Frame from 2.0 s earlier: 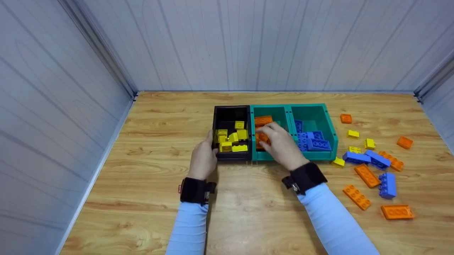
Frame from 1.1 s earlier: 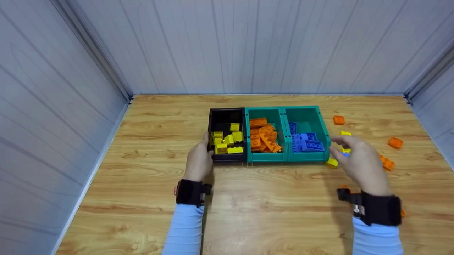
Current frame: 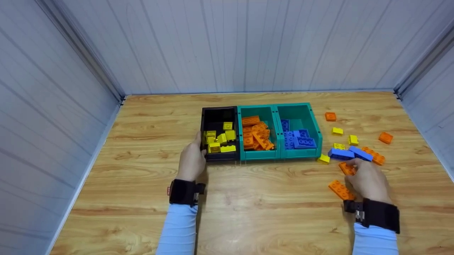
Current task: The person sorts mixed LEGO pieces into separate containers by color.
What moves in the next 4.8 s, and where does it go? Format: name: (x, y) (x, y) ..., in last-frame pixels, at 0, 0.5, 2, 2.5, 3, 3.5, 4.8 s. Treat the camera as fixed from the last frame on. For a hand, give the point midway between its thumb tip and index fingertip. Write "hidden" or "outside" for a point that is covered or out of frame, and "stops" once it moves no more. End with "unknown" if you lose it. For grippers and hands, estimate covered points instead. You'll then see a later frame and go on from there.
long flat orange LEGO plate: (349, 170) (347, 169) (315, 152) (276, 155) (260, 133) stops
right hand: (344, 169) (343, 168) (308, 153) (272, 156) (258, 132) (273, 127) (332, 188)

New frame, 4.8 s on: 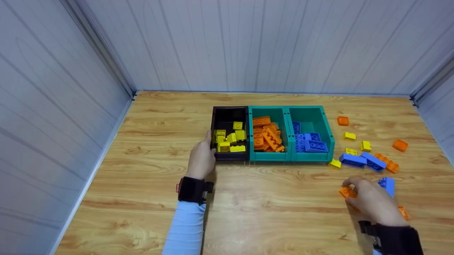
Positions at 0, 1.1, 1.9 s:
long studded orange LEGO plate: (349, 193) (342, 181) (281, 114)
right hand: (343, 194) (334, 178) (277, 113)

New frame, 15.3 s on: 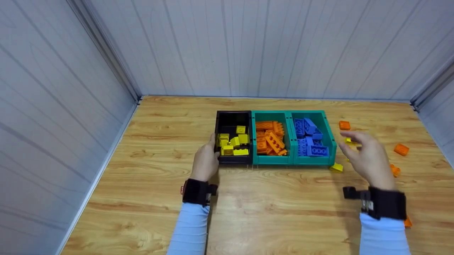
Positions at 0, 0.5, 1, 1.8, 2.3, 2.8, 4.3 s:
small yellow LEGO brick: (337, 167) (338, 167) (336, 169) (331, 154) (281, 159) (241, 141) (244, 137)

